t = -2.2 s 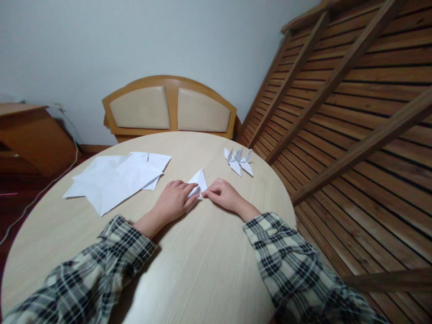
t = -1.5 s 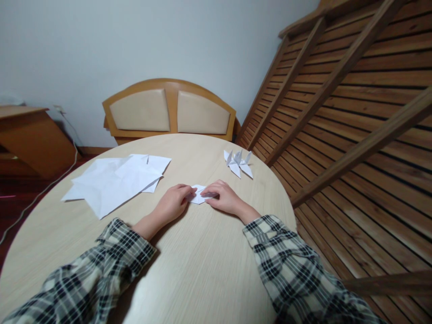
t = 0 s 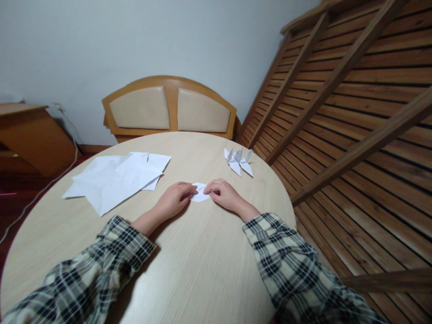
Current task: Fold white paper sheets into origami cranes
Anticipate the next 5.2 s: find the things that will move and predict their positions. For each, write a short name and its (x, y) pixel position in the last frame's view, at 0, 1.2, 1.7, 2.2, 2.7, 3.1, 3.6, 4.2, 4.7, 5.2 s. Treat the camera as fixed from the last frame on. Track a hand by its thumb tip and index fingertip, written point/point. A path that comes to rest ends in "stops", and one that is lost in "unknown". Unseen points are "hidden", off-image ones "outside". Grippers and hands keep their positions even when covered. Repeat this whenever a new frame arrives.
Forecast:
left hand: (189, 195)/(198, 194) (197, 200)/(198, 196) (199, 204)/(199, 195) (197, 201)/(199, 194) (190, 194)/(195, 193) (191, 185)/(195, 187) (194, 182)/(201, 190) (195, 188)/(196, 188) (192, 189)/(186, 196) (185, 187)/(185, 183)
right hand: (212, 193)/(203, 195) (206, 197)/(204, 194) (206, 194)/(209, 196) (206, 189)/(209, 193) (206, 187)/(204, 188) (210, 181)/(226, 154) (205, 184)/(203, 188) (206, 184)/(203, 184) (211, 181)/(216, 183) (214, 185)/(214, 182)

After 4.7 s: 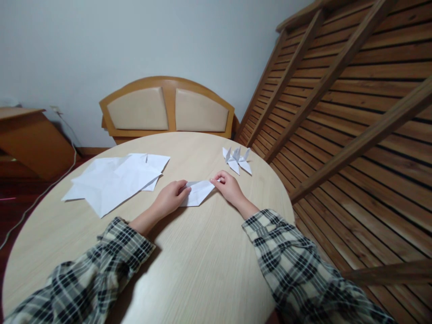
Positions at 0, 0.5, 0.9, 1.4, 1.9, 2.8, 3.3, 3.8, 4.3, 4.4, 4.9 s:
left hand: (191, 188)/(185, 195) (184, 186)/(184, 182) (201, 205)/(196, 194) (201, 202)/(193, 198) (192, 194)/(193, 193) (193, 194)/(194, 183) (193, 194)/(196, 189) (193, 195)/(199, 191) (193, 195)/(200, 189) (193, 196)/(200, 189) (191, 198)/(201, 188)
right hand: (209, 180)/(215, 182) (213, 184)/(213, 181) (213, 185)/(212, 182) (204, 190)/(203, 190) (205, 194)/(204, 195) (204, 195)/(200, 194) (204, 195)/(200, 194) (205, 194)/(202, 195) (203, 192)/(199, 179) (199, 197)/(197, 179) (192, 204)/(195, 184)

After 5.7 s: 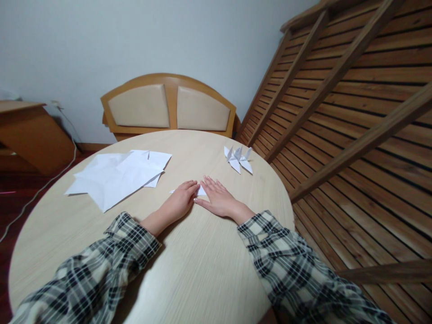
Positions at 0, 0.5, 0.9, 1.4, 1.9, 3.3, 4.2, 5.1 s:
right hand: (193, 201)/(199, 182) (203, 187)/(202, 184) (204, 186)/(205, 186) (203, 187)/(204, 186) (203, 184)/(204, 187) (202, 186)/(200, 188) stops

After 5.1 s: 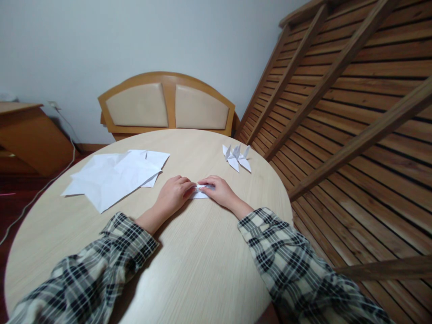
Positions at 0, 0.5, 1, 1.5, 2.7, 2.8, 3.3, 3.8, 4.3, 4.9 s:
partly folded white origami paper: (200, 192) (199, 191) (199, 190) (201, 186) (192, 179) stops
left hand: (194, 189)/(196, 188) (193, 188)/(197, 187) (193, 190)/(195, 192) (193, 186)/(192, 187) (194, 178)/(194, 176) (195, 178)/(194, 176) (198, 180)/(195, 177) (198, 182)/(195, 179) (199, 182)/(197, 178) (199, 181)/(199, 177)
right hand: (200, 188)/(197, 185) (200, 189)/(197, 187) (200, 190)/(199, 191) (213, 169)/(209, 170) (197, 180)/(195, 180) (198, 180)/(196, 181) (197, 180)/(198, 178) (197, 182)/(198, 180) (199, 181)/(198, 181) (199, 181)/(204, 178)

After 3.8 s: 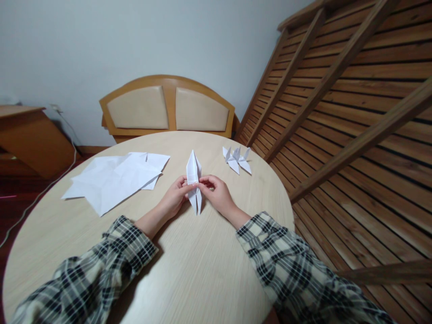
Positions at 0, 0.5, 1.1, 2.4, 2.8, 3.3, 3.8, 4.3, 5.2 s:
partly folded white origami paper: (194, 183) (194, 183) (194, 183) (201, 193) (200, 198) (199, 202) (200, 202) (201, 204) (199, 209)
left hand: (198, 185)/(195, 181) (199, 184)/(197, 181) (199, 184)/(199, 180) (203, 185)/(203, 201) (202, 188)/(199, 202) (204, 186)/(198, 202) (205, 188)/(200, 202) (206, 190)/(200, 203) (203, 191)/(195, 203)
right hand: (197, 185)/(198, 183) (199, 184)/(198, 184) (199, 183)/(204, 180) (203, 177)/(208, 190) (206, 174)/(209, 188) (202, 179)/(204, 190) (201, 179)/(204, 190) (201, 180)/(202, 186) (204, 176)/(207, 186)

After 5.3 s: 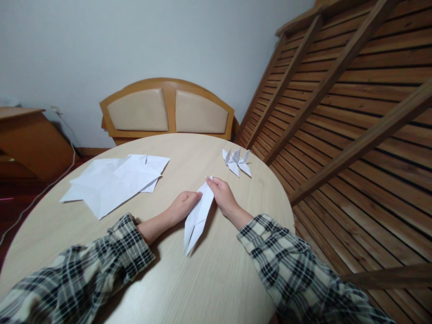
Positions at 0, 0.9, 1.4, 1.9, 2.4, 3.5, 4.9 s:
partly folded white origami paper: (198, 213) (199, 189) (195, 187) (196, 182) (193, 179) (199, 187) (200, 186)
left hand: (203, 195)/(194, 206) (198, 181)/(196, 193) (195, 180)/(196, 193) (196, 183)/(197, 194) (196, 182)/(196, 189) (201, 187)/(200, 191) (197, 184)/(201, 187)
right hand: (205, 177)/(209, 189) (200, 183)/(201, 194) (196, 186)/(199, 198) (197, 183)/(200, 196) (197, 188)/(202, 191) (205, 183)/(203, 181) (209, 182)/(201, 183)

